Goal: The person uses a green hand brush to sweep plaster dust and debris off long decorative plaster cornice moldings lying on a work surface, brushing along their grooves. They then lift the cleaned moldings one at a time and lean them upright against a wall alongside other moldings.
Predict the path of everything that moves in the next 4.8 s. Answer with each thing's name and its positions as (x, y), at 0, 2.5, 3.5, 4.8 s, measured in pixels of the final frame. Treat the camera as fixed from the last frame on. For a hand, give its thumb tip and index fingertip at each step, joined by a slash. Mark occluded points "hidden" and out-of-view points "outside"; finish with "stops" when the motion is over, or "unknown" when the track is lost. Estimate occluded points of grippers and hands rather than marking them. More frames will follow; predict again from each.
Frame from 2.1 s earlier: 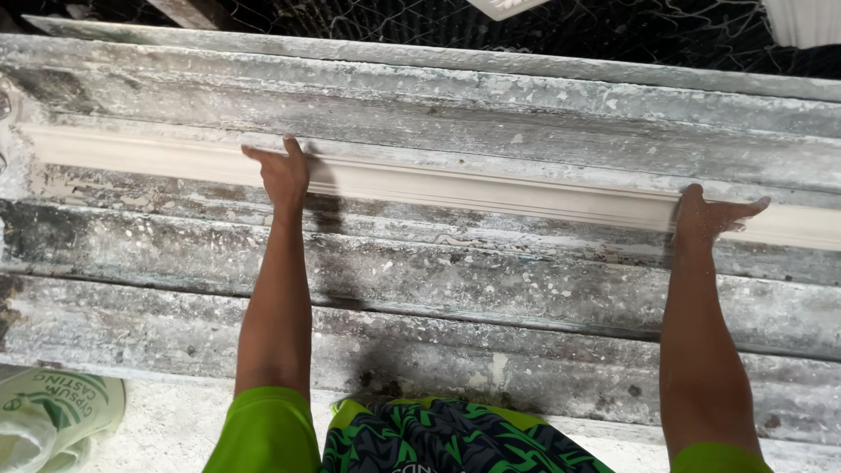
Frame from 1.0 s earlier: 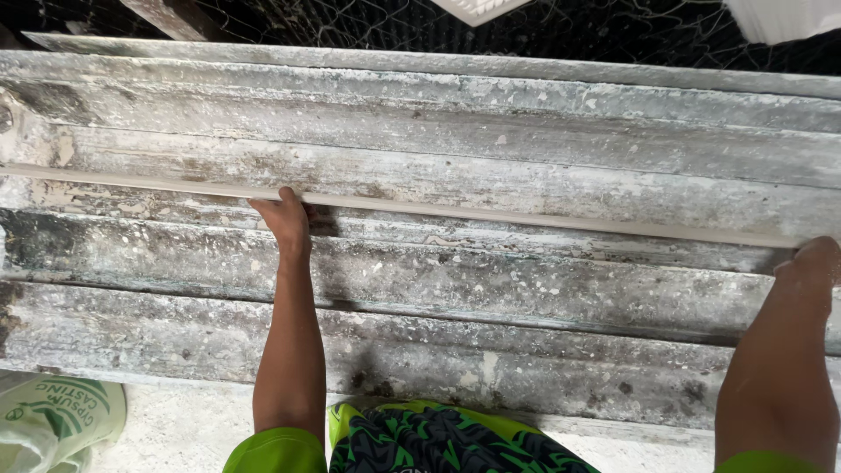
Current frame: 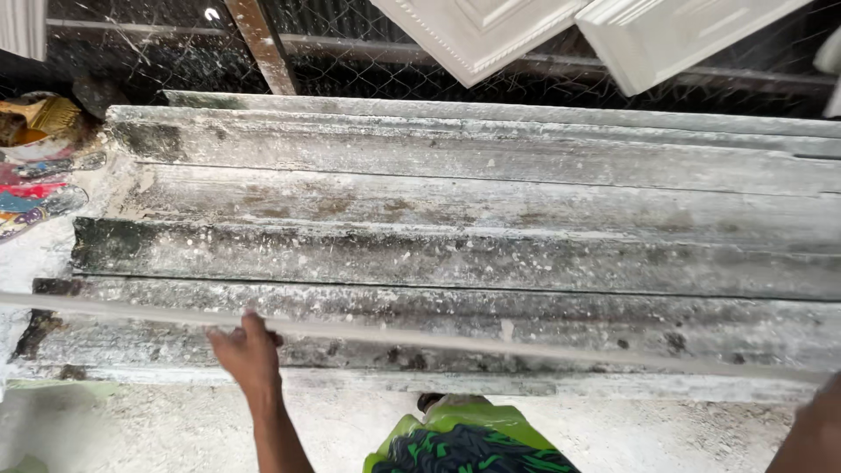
long white plaster cornice molding: (486, 347) outside outside outside
right hand: (802, 366)/(833, 392) outside outside unknown

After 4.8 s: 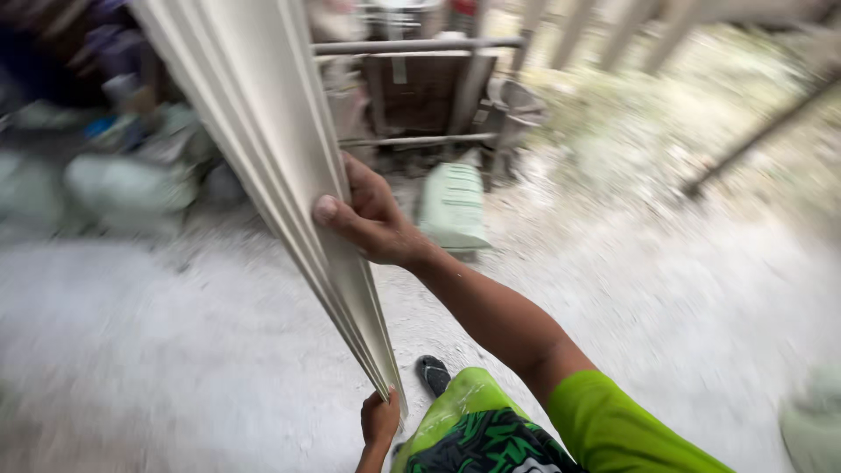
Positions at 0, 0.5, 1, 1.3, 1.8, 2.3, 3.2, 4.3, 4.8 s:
long white plaster cornice molding: (309, 223) (572, 189) outside outside outside outside outside outside outside
left hand: (392, 380)/(393, 389) (495, 390)/(481, 396) (621, 344)/(608, 346) (672, 298)/(665, 298) (678, 193)/(675, 194) (711, 119)/(704, 122) (783, 20)/(786, 23) outside outside
right hand: (329, 208)/(306, 169) (675, 187)/(671, 126) outside outside outside outside outside outside outside

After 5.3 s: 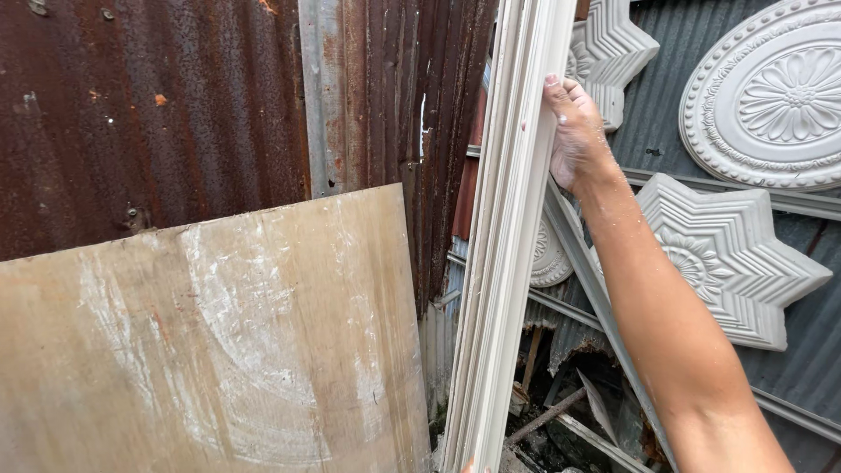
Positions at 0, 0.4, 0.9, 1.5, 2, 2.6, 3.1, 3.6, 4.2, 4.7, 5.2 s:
long white plaster cornice molding: (532, 158) (528, 136) (512, 157) (491, 184) (483, 202) (476, 272) hidden hidden hidden hidden hidden
left hand: (484, 434)/(477, 418) (489, 413)/(481, 398) (486, 424)/(478, 410) (466, 415)/(461, 402) (459, 375)/(455, 364) (455, 395)/(440, 375) outside unknown
right hand: (543, 51)/(532, 64) (523, 18)/(510, 27) (504, 55)/(493, 58) (483, 219)/(504, 215) (476, 462)/(477, 463) outside outside unknown

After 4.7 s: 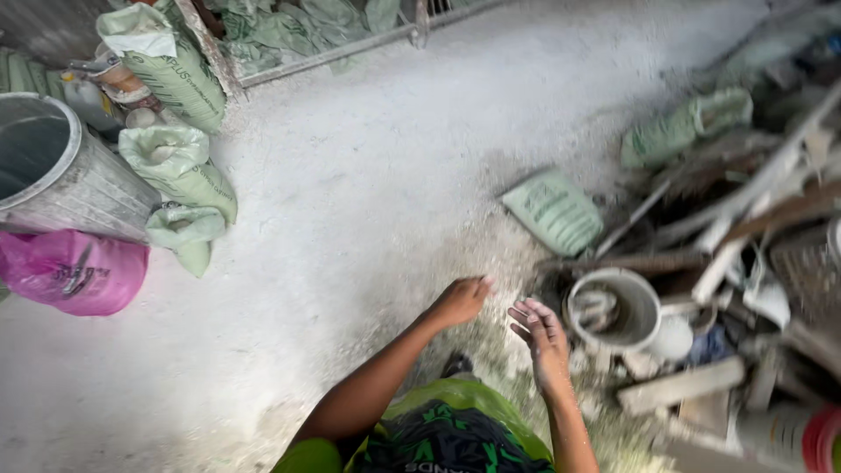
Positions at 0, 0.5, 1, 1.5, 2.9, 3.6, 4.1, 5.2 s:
left hand: (490, 283)/(492, 283) (426, 150)/(438, 158) (443, 8)/(445, 13) outside outside outside outside outside
right hand: (535, 317)/(527, 302) (428, 133)/(414, 126) (445, 40)/(437, 55) outside outside outside outside outside

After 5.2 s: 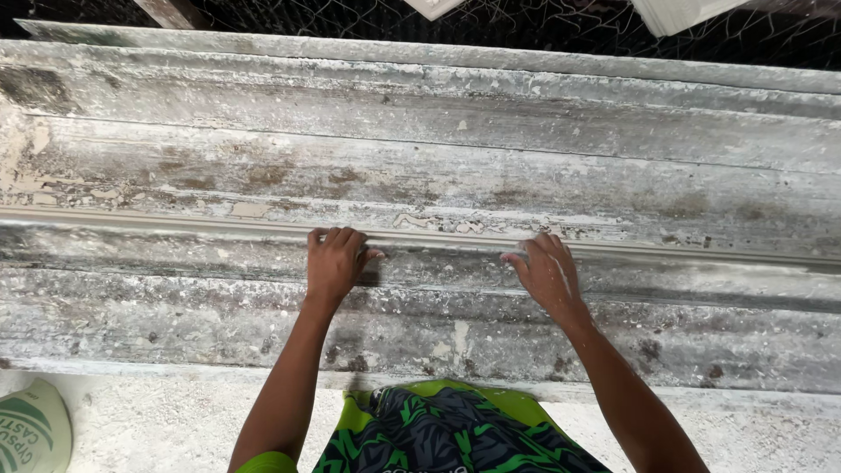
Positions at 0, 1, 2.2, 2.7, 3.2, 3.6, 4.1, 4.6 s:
long white plaster cornice molding: (440, 242) (440, 242) (440, 242) (440, 242) (467, 262) (470, 279) (490, 295) (497, 403)
long gray plaster-speckled casting mold: (444, 264) (488, 225) (484, 122) (473, 137) stops
left hand: (379, 250)/(363, 240) (353, 211)/(343, 211) (387, 108)/(367, 83) (351, 136)/(327, 103) (287, 217)/(211, 218) (265, 247)/(206, 257) (253, 256)/(201, 264) (210, 265)/(148, 269)
right hand: (506, 260)/(524, 248) (648, 238)/(661, 240) (582, 120)/(605, 98) (624, 217)/(668, 200) (643, 236)/(712, 254) (665, 276)/(727, 281) (749, 282)/(766, 291) (830, 312)/outside

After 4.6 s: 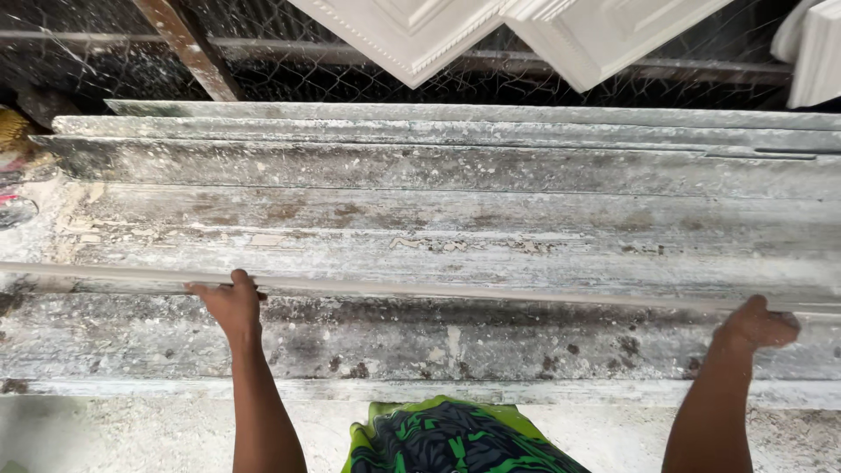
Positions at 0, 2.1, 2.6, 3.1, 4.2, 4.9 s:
long white plaster cornice molding: (473, 293) hidden outside outside outside hidden
right hand: (768, 291)/(780, 295) outside outside outside outside unknown

